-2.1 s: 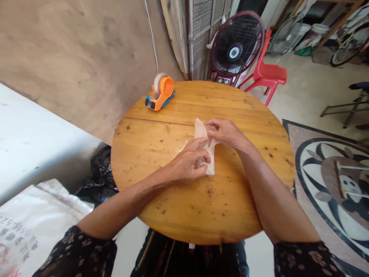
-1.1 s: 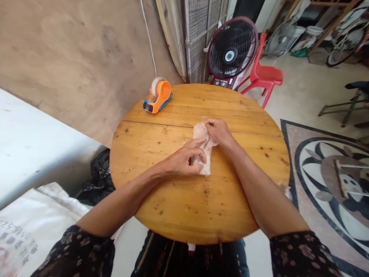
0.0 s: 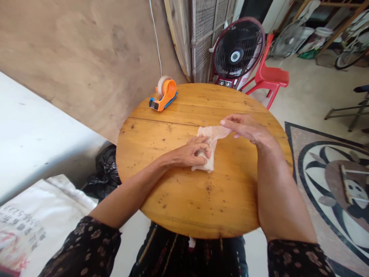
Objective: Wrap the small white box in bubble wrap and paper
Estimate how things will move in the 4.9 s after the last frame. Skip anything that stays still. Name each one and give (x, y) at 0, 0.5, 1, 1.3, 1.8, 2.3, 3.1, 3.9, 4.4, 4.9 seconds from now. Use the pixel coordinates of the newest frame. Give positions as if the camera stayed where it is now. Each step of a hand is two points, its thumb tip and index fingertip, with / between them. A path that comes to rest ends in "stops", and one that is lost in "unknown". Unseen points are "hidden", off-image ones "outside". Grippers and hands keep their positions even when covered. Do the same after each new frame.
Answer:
translucent pinkish wrapping sheet: (208, 146) (208, 147) (207, 148) (206, 148) (207, 149) (207, 148) (206, 146) (205, 145) (204, 153) (202, 162)
left hand: (203, 162)/(207, 160) (203, 162)/(208, 160) (205, 161)/(208, 160) (204, 161)/(208, 161) (203, 162)/(208, 160) (203, 162)/(207, 160) (203, 162)/(208, 160) (203, 161)/(207, 158) (202, 160)/(206, 157) (202, 157)/(197, 148)
right hand: (218, 123)/(223, 128) (220, 134)/(225, 128) (212, 126)/(212, 124) (210, 130)/(207, 130) (210, 135)/(206, 128) (211, 133)/(215, 126) (207, 129)/(211, 129) (203, 127)/(212, 125) (205, 149)/(214, 143) (203, 168)/(212, 163)

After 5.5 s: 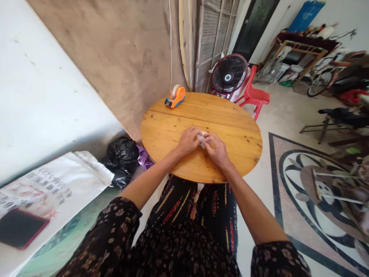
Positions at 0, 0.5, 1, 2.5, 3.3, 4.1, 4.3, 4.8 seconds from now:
left hand: (200, 139)/(201, 137) (197, 145)/(203, 136) (202, 144)/(203, 138) (202, 133)/(200, 124) (202, 136)/(201, 125) (203, 135)/(202, 127) (203, 135)/(203, 127) (204, 135)/(207, 130)
right hand: (206, 143)/(205, 145) (206, 146)/(204, 148) (206, 146)/(205, 148) (206, 130)/(207, 129) (206, 130)/(206, 130) (205, 128)/(205, 131) (205, 129)/(205, 133) (206, 133)/(203, 133)

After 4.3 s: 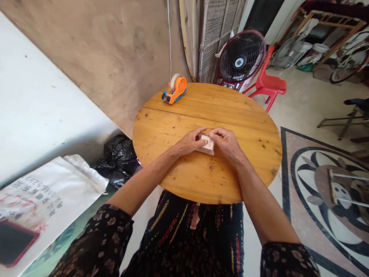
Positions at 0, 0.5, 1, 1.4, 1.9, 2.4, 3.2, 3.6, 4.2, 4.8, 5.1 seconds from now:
left hand: (207, 141)/(207, 128) (208, 142)/(212, 134) (209, 140)/(210, 137) (207, 141)/(210, 138) (207, 141)/(207, 140) (203, 138)/(206, 135) (200, 137)/(204, 131) (204, 144)/(207, 138) (205, 143)/(208, 141) (205, 148)/(209, 135) (205, 148)/(208, 140)
right hand: (209, 135)/(209, 138) (211, 139)/(206, 139) (218, 136)/(213, 137) (221, 132)/(217, 135) (222, 132)/(219, 133) (217, 136)/(216, 137) (216, 137)/(215, 136) (215, 137)/(213, 135) (209, 143)/(209, 136) (212, 144)/(210, 134) (207, 150)/(206, 134)

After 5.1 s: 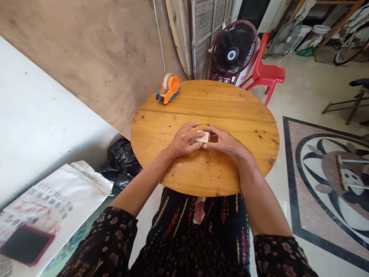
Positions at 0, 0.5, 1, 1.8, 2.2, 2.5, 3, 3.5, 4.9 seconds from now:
left hand: (200, 143)/(203, 135) (199, 143)/(204, 133) (199, 144)/(203, 134) (196, 144)/(200, 120) (197, 144)/(202, 123) (196, 146)/(201, 124) (196, 144)/(199, 121) (196, 143)/(204, 129) (195, 144)/(197, 120)

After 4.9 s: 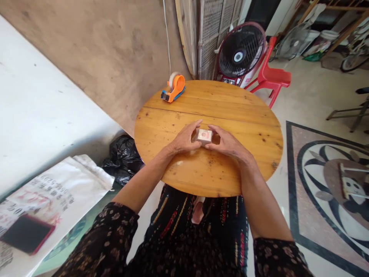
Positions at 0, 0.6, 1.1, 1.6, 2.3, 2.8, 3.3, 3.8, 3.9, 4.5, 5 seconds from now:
left hand: (198, 144)/(202, 120) (199, 142)/(202, 118) (200, 144)/(207, 129) (198, 143)/(205, 123) (189, 131)/(194, 127) (194, 135)/(200, 131) (197, 136)/(201, 130) (199, 133)/(200, 128) (200, 134)/(201, 129) stops
right hand: (206, 146)/(206, 126) (205, 142)/(206, 125) (205, 145)/(204, 127) (205, 145)/(206, 126) (221, 126)/(221, 128) (212, 130)/(212, 131) (209, 135)/(210, 133) (215, 129)/(216, 128) (213, 130)/(213, 129) (205, 133)/(204, 133) (208, 127)/(206, 131)

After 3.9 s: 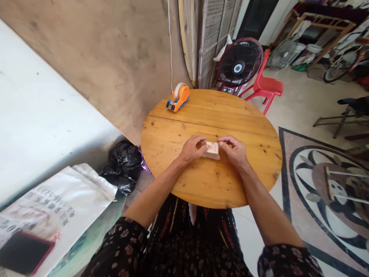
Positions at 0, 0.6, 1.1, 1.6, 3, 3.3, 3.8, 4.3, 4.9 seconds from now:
translucent pinkish wrapping sheet: (211, 152) (211, 153) (212, 153) (212, 149) (216, 147) (216, 147) (212, 147) (212, 145) (211, 142)
left hand: (208, 146)/(207, 141) (209, 148)/(210, 142) (209, 148)/(210, 141) (213, 155)/(209, 137) (214, 148)/(206, 129) (215, 143)/(214, 144) (214, 143)/(212, 138) (213, 144)/(211, 139) (213, 146)/(207, 133)
right hand: (220, 143)/(220, 142) (213, 146)/(211, 146) (215, 140)/(213, 143) (219, 135)/(216, 138) (226, 118)/(224, 120) (228, 119)/(224, 122) (221, 134)/(219, 124) (221, 128)/(220, 122) (212, 142)/(217, 141)

